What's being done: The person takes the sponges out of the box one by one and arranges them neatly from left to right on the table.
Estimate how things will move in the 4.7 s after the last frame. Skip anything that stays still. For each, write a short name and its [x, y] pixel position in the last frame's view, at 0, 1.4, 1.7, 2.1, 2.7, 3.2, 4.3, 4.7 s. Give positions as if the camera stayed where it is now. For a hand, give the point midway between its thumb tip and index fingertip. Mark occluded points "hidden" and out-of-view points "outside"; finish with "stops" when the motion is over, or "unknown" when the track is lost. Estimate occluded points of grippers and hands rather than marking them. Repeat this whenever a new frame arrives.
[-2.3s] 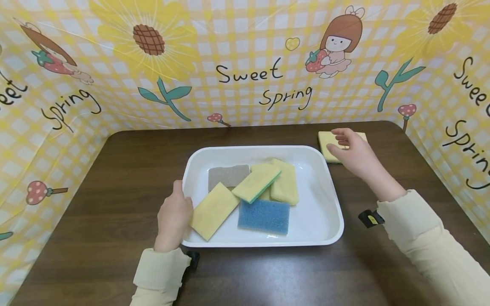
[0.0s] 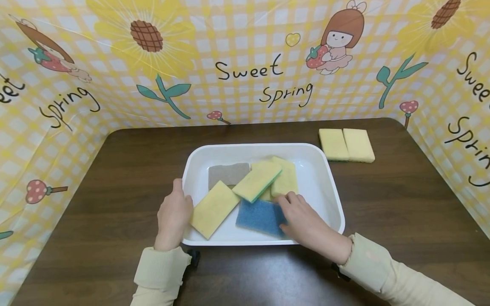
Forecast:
blue and yellow sponge: [261, 218] [261, 218] [261, 218] [263, 216] [267, 204] [272, 200] [305, 177] [322, 166]
right hand: [270, 212] [265, 214] [264, 213] [266, 212] [272, 204] [278, 201] [317, 180] [333, 173]

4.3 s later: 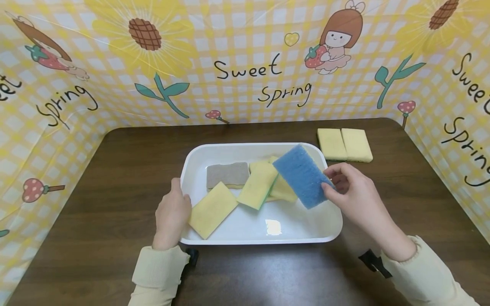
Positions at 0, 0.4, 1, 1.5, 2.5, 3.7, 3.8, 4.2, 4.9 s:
blue and yellow sponge: [303, 176] [321, 165] [344, 156] [355, 158] [346, 175] [343, 176] stops
right hand: [315, 179] [331, 172] [353, 164] [362, 166] [350, 182] [346, 183] stops

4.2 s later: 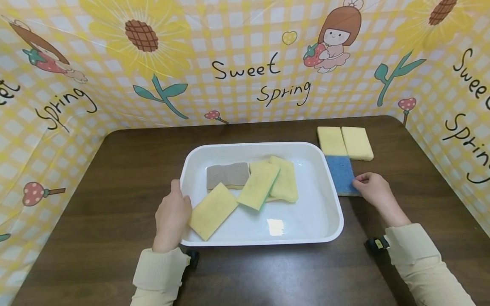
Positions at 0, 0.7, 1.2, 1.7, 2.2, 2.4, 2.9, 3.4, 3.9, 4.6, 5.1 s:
right hand: [345, 182] [345, 182] [345, 181] [349, 174] [339, 163] [330, 163] [300, 171] [273, 182] [261, 187] [258, 186] [262, 181]

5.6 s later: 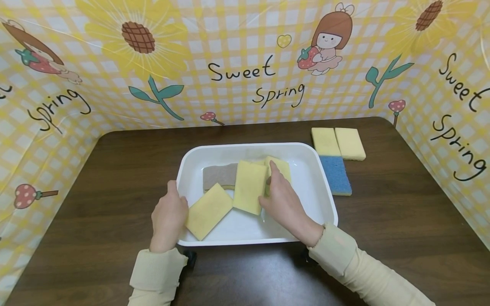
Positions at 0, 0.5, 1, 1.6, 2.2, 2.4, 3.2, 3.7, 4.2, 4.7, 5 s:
yellow sponge with green backing: [250, 187] [250, 189] [248, 190] [255, 188] [275, 175] [283, 171] [322, 155] [342, 152] [357, 153] [365, 161] [366, 166]
right hand: [260, 179] [257, 186] [254, 188] [260, 186] [283, 173] [292, 168] [329, 152] [348, 150] [363, 154] [369, 161] [371, 166]

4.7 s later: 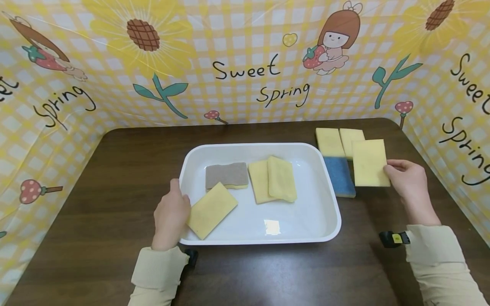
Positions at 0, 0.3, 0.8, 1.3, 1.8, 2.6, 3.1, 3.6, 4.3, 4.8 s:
yellow sponge with green backing: [371, 163] [372, 168] [369, 172] [368, 174] [366, 175] [366, 175] [365, 176] [365, 176] [364, 177] [365, 181]
right hand: [375, 163] [377, 168] [375, 172] [374, 174] stops

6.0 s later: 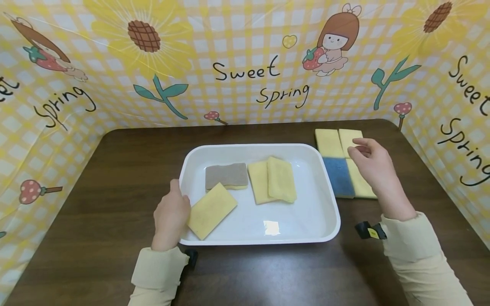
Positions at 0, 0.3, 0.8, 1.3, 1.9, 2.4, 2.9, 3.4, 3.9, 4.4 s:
right hand: [342, 142] [320, 141] [293, 145] [279, 154] [277, 163] [277, 168] [277, 172] [276, 169] [276, 166] [278, 163]

